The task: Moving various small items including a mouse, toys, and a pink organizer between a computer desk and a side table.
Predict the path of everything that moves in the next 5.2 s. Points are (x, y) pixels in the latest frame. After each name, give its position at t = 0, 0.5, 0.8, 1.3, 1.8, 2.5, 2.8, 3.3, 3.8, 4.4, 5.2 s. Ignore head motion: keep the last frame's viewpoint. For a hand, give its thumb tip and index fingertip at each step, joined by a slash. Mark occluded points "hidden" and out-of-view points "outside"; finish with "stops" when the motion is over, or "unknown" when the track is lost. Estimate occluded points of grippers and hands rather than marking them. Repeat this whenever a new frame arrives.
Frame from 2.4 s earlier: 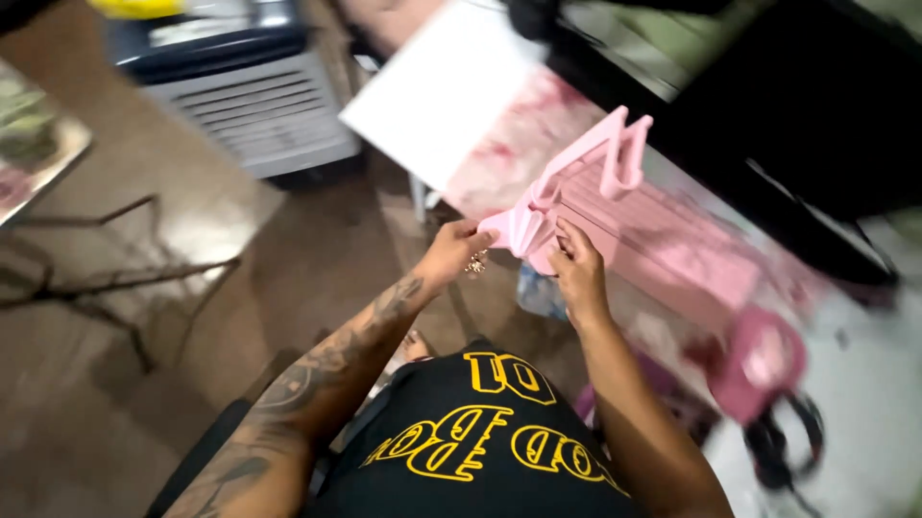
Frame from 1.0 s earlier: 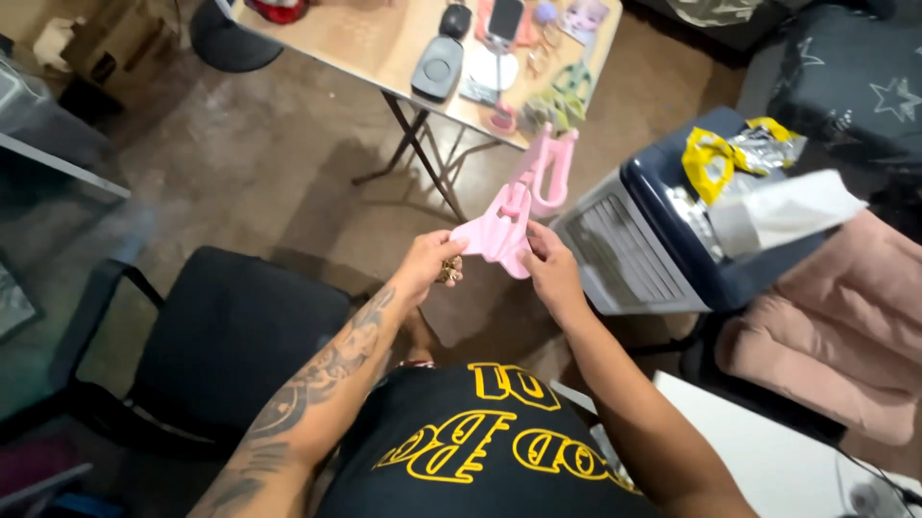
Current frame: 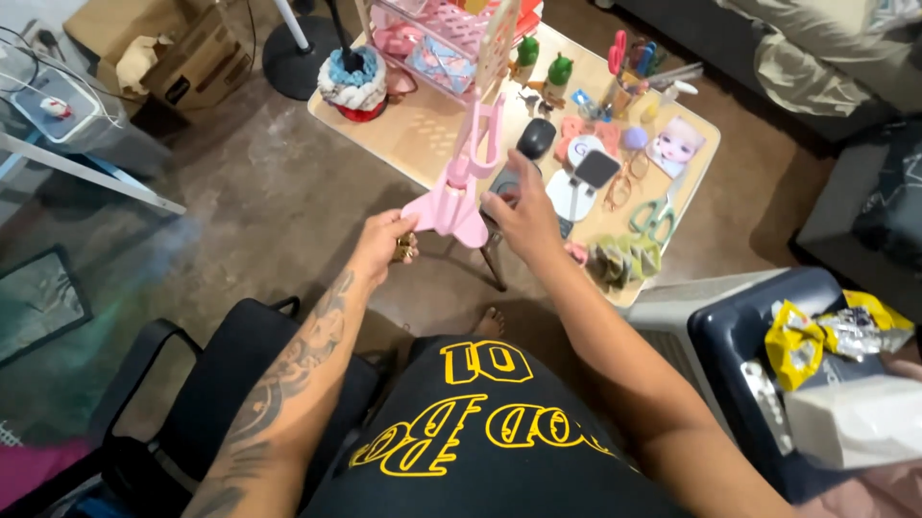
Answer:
pink plastic phone stand: (461, 180) (476, 114) (494, 110) (505, 103) (517, 91) (518, 87) (518, 87) (518, 87) (518, 87) (518, 87) hidden
small gold hair clip: (406, 249) (414, 178) (425, 166) hidden hidden (501, 133) (508, 125) (508, 104) (509, 116) (509, 116) hidden
left hand: (414, 217)/(413, 228) (426, 143)/(427, 152) (444, 126)/(443, 135) (463, 117)/(466, 119) (476, 110)/(460, 111) (493, 111)/(503, 111) (499, 114)/(509, 107) (482, 126)/(491, 117) (496, 125)/(506, 113) (602, 294)/(635, 279) outside
right hand: (485, 198)/(512, 154) (487, 89)/(513, 53) (512, 58)/(520, 65) (523, 43)/(530, 42) (531, 24)/(537, 17) (484, 112)/(510, 99) (503, 101)/(518, 94) (503, 84)/(517, 70) (512, 109)/(535, 94) (623, 310)/(655, 312) outside

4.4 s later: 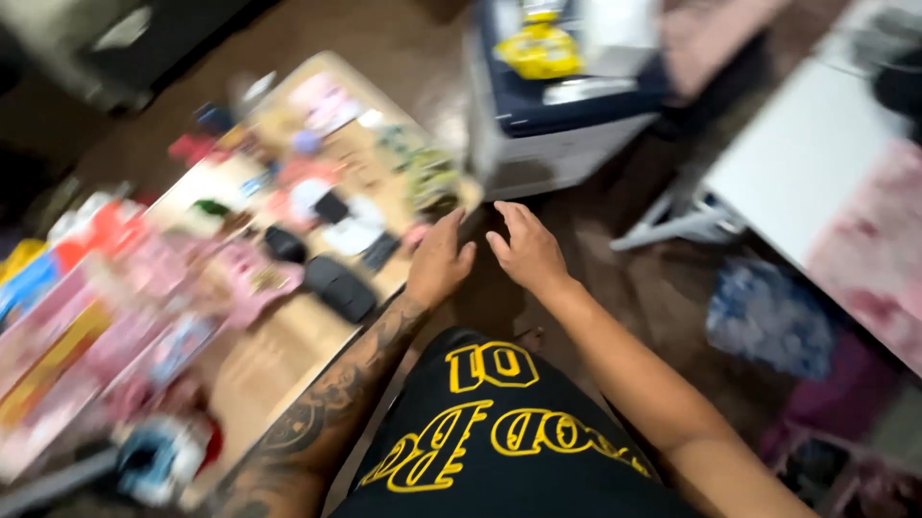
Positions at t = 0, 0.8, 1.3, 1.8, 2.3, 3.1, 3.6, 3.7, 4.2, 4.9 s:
left hand: (472, 247)/(462, 211) (825, 311)/(863, 281) (915, 337)/outside outside outside outside outside outside outside outside
right hand: (492, 234)/(500, 202) (826, 331)/(863, 324) outside outside outside outside outside outside outside outside

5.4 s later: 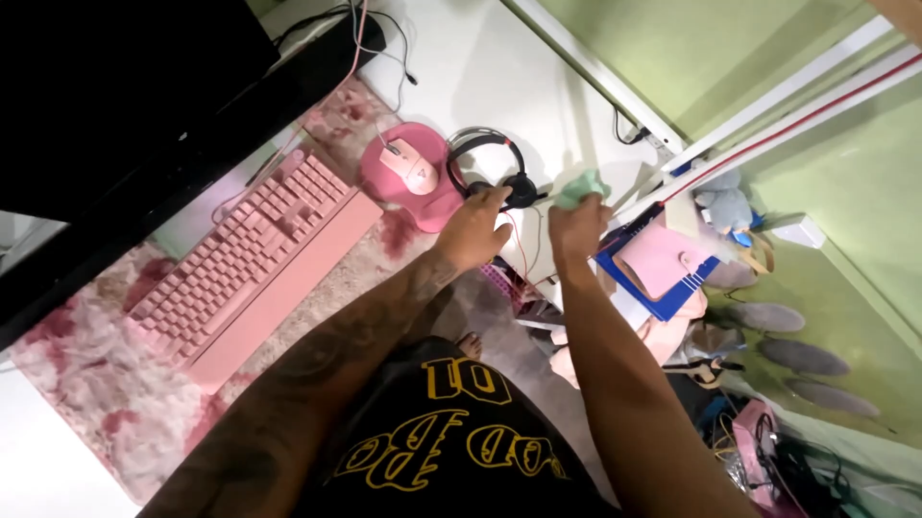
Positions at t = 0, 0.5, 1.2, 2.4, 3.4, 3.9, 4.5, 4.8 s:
mint green plush toy: (581, 189) (601, 185) (469, 207) outside outside outside outside outside
left hand: (507, 227)/(506, 186) (541, 231)/(540, 204) (440, 234)/(433, 210) outside outside outside outside outside
right hand: (557, 206)/(583, 198) (586, 204)/(603, 200) (459, 244)/(460, 219) outside outside outside outside outside

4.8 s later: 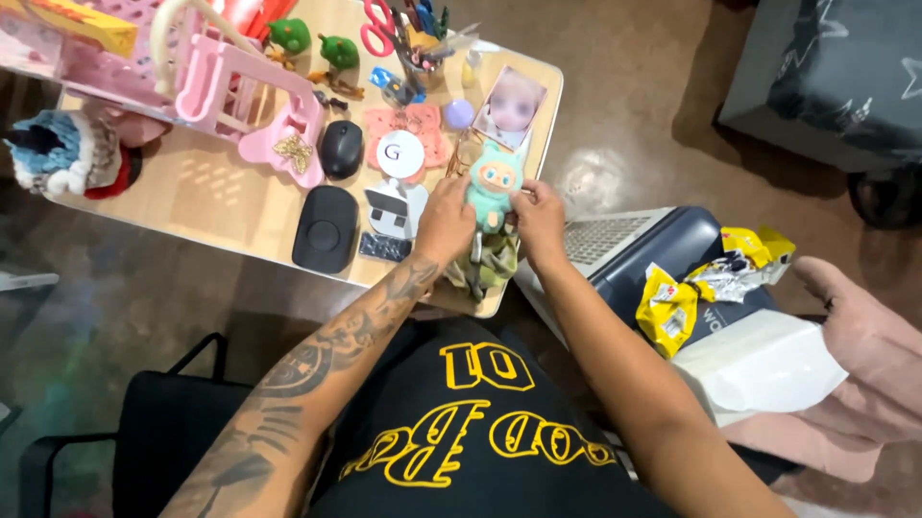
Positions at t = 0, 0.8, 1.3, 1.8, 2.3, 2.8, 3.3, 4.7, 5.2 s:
left hand: (469, 202)/(466, 176) (495, 232)/(505, 196) (583, 385)/(614, 362) outside outside outside outside outside outside
right hand: (513, 190)/(511, 183) (534, 230)/(557, 215) (614, 409)/(635, 404) outside outside outside outside outside outside

